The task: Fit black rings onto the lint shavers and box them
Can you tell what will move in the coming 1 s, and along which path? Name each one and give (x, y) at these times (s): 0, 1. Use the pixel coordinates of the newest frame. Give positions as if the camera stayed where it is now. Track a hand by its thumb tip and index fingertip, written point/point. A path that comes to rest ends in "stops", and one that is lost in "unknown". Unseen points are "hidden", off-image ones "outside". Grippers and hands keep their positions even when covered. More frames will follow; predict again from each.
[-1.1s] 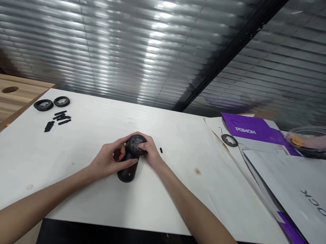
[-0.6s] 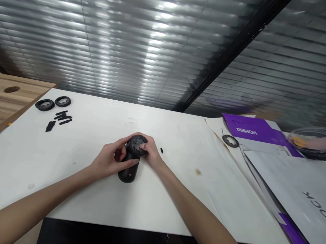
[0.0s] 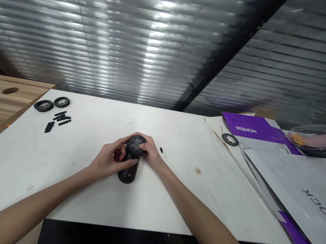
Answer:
right hand: (139, 146)/(129, 143) (139, 145)/(124, 133)

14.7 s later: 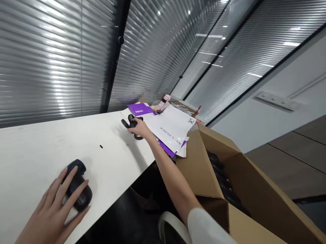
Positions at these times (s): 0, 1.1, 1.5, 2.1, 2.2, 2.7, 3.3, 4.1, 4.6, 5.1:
black lint shaver: (77, 184) (79, 184) (80, 183) (74, 185) (64, 182) (56, 168) (40, 167) (43, 179) (60, 171) (65, 173)
bunch of black rings: (132, 125) (127, 129) (131, 131) stops
black ring: hidden hidden hidden hidden hidden (136, 132) (118, 133) (69, 149) (71, 151) (74, 152)
left hand: (80, 202)/(90, 180) (86, 199)/(92, 179) (86, 198)/(92, 178) (85, 198)/(84, 183) (75, 187)/(73, 183) (60, 171)/(55, 154) (34, 155)/(43, 147) (56, 163)/(56, 150) (68, 156)/(66, 144) (70, 160)/(68, 150)
right hand: (128, 132)/(130, 123) (127, 129)/(128, 121) (137, 119)/(136, 113) (134, 131)/(135, 131) (130, 129)/(131, 129) (132, 127)/(135, 132) (123, 126)/(121, 130) (64, 134)/(59, 144) (61, 140)/(50, 146) (68, 144)/(55, 150)

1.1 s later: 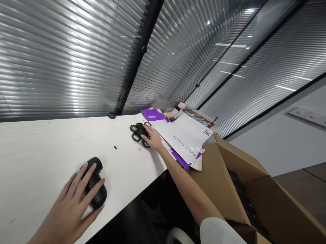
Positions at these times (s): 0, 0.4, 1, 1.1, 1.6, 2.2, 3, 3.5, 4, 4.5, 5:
black lint shaver: (94, 182) (95, 181) (89, 182) (80, 178) (74, 162) (62, 160) (65, 172) (78, 166) (82, 169) (82, 172) (82, 166)
black ring: hidden hidden hidden hidden (148, 137) (133, 136) (87, 147) (89, 148) (92, 150) (92, 152) (91, 147)
left hand: (99, 198)/(107, 179) (99, 197)/(106, 178) (98, 197)/(98, 182) (90, 184)/(88, 180) (78, 166)/(74, 149) (60, 148)/(66, 142) (77, 158)/(76, 146) (88, 153)/(84, 141) (89, 157)/(86, 147) (90, 159)/(89, 143) unknown
right hand: (140, 134)/(141, 125) (152, 125)/(150, 118) (146, 136)/(147, 136) (143, 134)/(143, 133) (145, 132)/(147, 138) (138, 130)/(135, 134) (85, 131)/(79, 140) (82, 137)/(71, 141) (88, 142)/(76, 146) (90, 139)/(83, 152) (86, 135)/(82, 147)

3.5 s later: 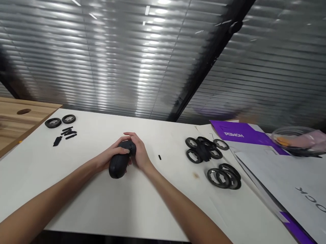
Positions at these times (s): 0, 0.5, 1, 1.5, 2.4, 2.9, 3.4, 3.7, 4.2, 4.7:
black lint shaver: (121, 159) (123, 163) (122, 165) (123, 161) (125, 170) (117, 150) (116, 146) stops
black ring: (132, 147) (135, 149) (134, 151) (134, 147) (136, 154) (131, 141) (131, 141) stops
left hand: (130, 150)/(131, 139) (130, 155)/(131, 145) (131, 157)/(134, 142) unknown
right hand: (130, 134)/(121, 136) (133, 140)/(123, 140) (134, 139)/(127, 148) (132, 133)/(127, 143) (131, 140)/(132, 150) (132, 137)/(126, 144) (127, 140)/(125, 140) (126, 143)/(126, 137) (125, 144)/(128, 135) (125, 144)/(127, 134)

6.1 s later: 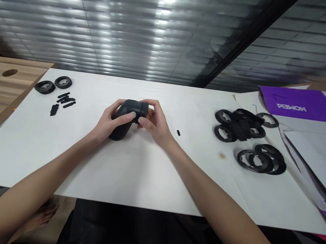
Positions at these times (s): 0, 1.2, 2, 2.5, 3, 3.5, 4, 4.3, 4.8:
black lint shaver: (125, 118) (124, 125) (122, 122) (123, 123) (127, 126) (129, 126) (127, 124) (126, 123) (121, 123)
left hand: (137, 113)/(133, 108) (131, 103)/(136, 106) (129, 99)/(132, 111) (129, 100)/(132, 109) (133, 103)/(136, 104) (136, 108)/(139, 104) (134, 102)/(137, 103) (131, 98)/(135, 102) (126, 100)/(134, 113)
right hand: (137, 116)/(140, 104) (141, 106)/(143, 113) (139, 109)/(139, 106) (136, 111)/(138, 108) (140, 109)/(140, 111) (144, 106)/(141, 109) (142, 109)/(139, 106) (142, 108)/(139, 105) (138, 113)/(136, 96)

